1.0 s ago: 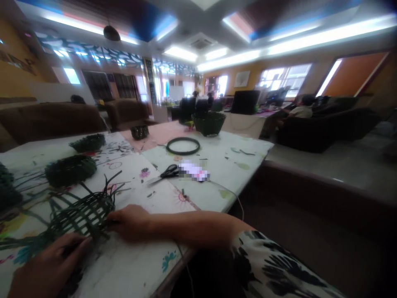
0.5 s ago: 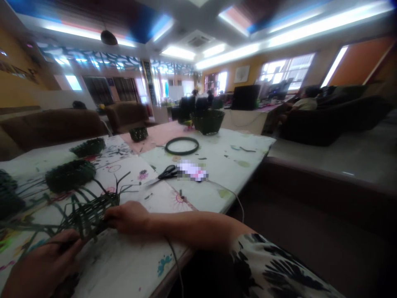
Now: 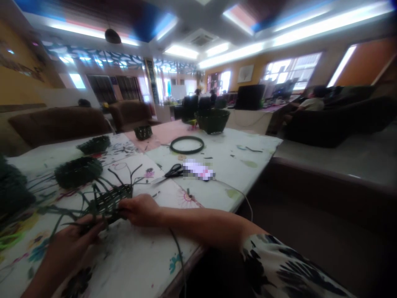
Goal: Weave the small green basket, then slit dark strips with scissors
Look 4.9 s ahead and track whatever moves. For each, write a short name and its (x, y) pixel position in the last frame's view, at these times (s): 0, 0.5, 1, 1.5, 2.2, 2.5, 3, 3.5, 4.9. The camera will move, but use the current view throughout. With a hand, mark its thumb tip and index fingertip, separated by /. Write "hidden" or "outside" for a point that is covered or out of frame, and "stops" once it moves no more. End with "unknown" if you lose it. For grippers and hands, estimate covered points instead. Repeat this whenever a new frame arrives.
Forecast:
small green basket with loose strip ends: (107, 204) (106, 208) (108, 211) (105, 214) (65, 212) (68, 212) (91, 210) (102, 208) (77, 214)
left hand: (107, 221)/(104, 223) (100, 223)/(99, 216) (97, 221)/(98, 221) (98, 220)/(100, 218) (74, 218)/(72, 219) (89, 220)/(89, 217) (110, 221)/(111, 219) (115, 228)/(121, 221) (95, 221)/(95, 222)
right hand: (119, 214)/(118, 211) (122, 209)/(122, 212) (121, 208)/(127, 213) (122, 208)/(130, 213) (120, 215)/(123, 219) (122, 229)/(120, 236) (122, 204)/(128, 210) (123, 199)/(129, 204) (128, 212)/(132, 216)

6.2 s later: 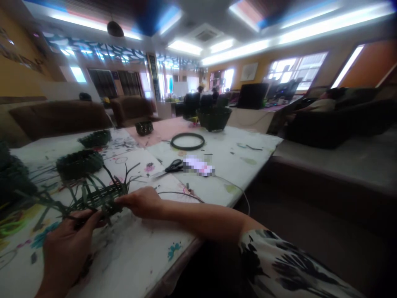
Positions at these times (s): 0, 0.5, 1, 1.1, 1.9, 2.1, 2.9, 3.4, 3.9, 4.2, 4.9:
small green basket with loose strip ends: (99, 201) (104, 200) (106, 202) (107, 202) (112, 199) (106, 198) (105, 203) (106, 204) (105, 204) (105, 200) (101, 200)
right hand: (122, 205)/(114, 200) (118, 206)/(116, 202) (120, 205)/(117, 203) (120, 204)/(117, 204) (122, 199)/(119, 202) (125, 194)/(123, 199) (119, 210)/(116, 215) (121, 208)/(115, 208) (123, 210)/(119, 212) (128, 213)/(121, 213) (122, 213)/(118, 209)

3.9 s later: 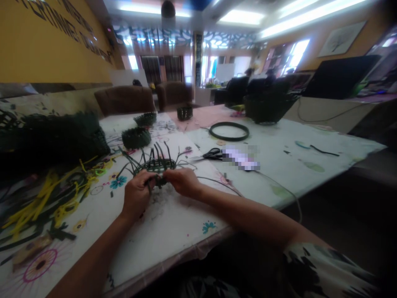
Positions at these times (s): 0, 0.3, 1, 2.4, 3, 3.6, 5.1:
small green basket with loose strip ends: (157, 170) (157, 167) (154, 166) (158, 166) (153, 166) (152, 167) (169, 162)
left hand: (156, 179)/(160, 178) (155, 181)/(161, 177) (154, 180)/(156, 179) (159, 186)/(164, 187) (151, 177)/(152, 180) (156, 181)/(153, 181) unknown
right hand: (169, 179)/(165, 180) (172, 182)/(166, 181) (168, 181)/(165, 177) (184, 167)/(184, 169) (182, 178)/(176, 177) (173, 186)/(166, 180) (177, 168)/(171, 168)

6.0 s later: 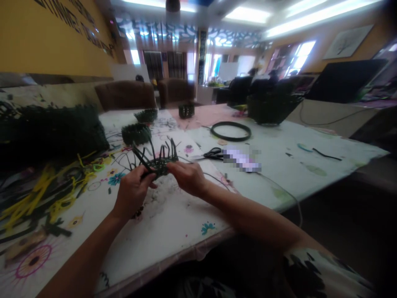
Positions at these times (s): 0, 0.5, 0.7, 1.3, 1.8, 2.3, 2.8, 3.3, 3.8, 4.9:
small green basket with loose strip ends: (158, 166) (159, 167) (159, 167) (160, 166) (160, 166) (161, 167) (149, 166) (157, 165) (145, 166) (141, 164)
left hand: (154, 173)/(154, 173) (157, 177)/(159, 170) (159, 177)/(159, 170) (160, 174)/(156, 173) (157, 171)/(156, 171) (156, 172)/(156, 170) (156, 174)/(155, 172) (158, 175)/(157, 173) (150, 171)/(148, 170) (142, 168)/(142, 168)
right hand: (172, 169)/(167, 167) (174, 171)/(162, 165) (174, 171)/(161, 166) (171, 176)/(160, 172) (172, 176)/(158, 170) (165, 175)/(165, 163) (171, 167)/(174, 174) (178, 154)/(176, 159) (167, 161)/(167, 167) (168, 168)/(172, 172)

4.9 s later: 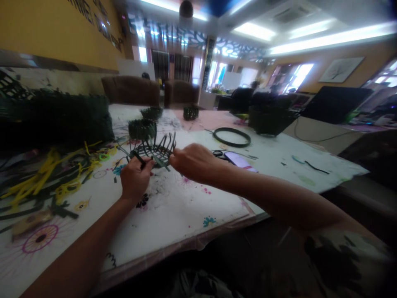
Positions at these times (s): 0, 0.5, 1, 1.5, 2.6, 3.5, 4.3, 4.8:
small green basket with loose strip ends: (153, 156) (152, 159) (157, 159) (158, 160) (166, 161) (171, 159) (165, 175) (166, 174)
left hand: (153, 160)/(152, 160) (150, 161)/(148, 162) (158, 166)/(156, 165) (157, 165)/(153, 164) (156, 162)/(149, 160) (165, 168)/(159, 150) (129, 201)/(142, 195) (143, 183)/(146, 167)
right hand: (179, 162)/(182, 166) (176, 178)/(168, 168) (181, 175)/(171, 165) (179, 181)/(169, 169) (185, 166)/(182, 156) (189, 164)/(187, 162) (190, 194)/(180, 191) (188, 190)/(181, 190)

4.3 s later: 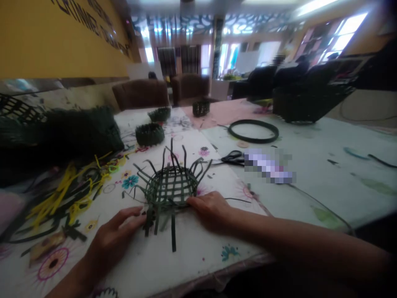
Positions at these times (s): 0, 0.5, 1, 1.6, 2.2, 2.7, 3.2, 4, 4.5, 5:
small green basket with loose strip ends: (172, 189) (173, 187) (174, 188) (174, 188) (171, 185) (171, 187) (176, 184) (187, 183) stops
left hand: (133, 224)/(146, 218) (149, 200)/(151, 181) (148, 199)/(153, 182) (146, 194)/(152, 189) (147, 193)/(151, 180) (139, 199)/(135, 180) unknown
right hand: (202, 212)/(190, 207) (200, 206)/(191, 207) (200, 207)/(189, 206) (198, 206)/(188, 206) (194, 204)/(189, 203) (193, 194)/(189, 194) (198, 189)/(194, 189) stops

